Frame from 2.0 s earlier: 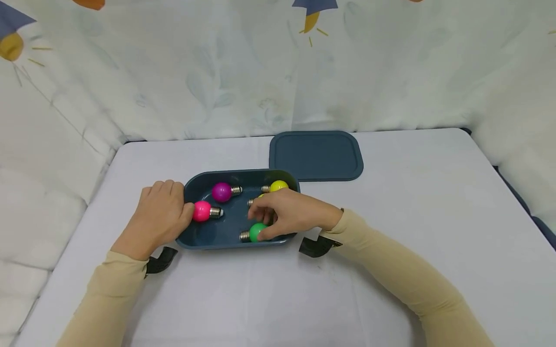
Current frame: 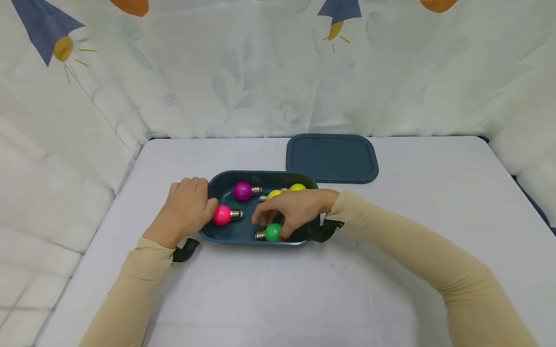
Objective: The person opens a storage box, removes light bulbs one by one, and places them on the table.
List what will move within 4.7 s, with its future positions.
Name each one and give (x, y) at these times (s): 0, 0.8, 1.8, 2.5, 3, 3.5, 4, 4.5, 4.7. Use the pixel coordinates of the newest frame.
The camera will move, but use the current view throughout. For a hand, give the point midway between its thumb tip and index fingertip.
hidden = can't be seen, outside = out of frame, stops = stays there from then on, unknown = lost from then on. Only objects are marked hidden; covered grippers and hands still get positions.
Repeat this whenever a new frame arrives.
green light bulb: (273, 232) (271, 227) (285, 217) (318, 207) (340, 206) (347, 203) (346, 207) stops
right hand: (258, 234) (257, 229) (271, 218) (308, 207) (331, 204) (338, 200) (337, 206) stops

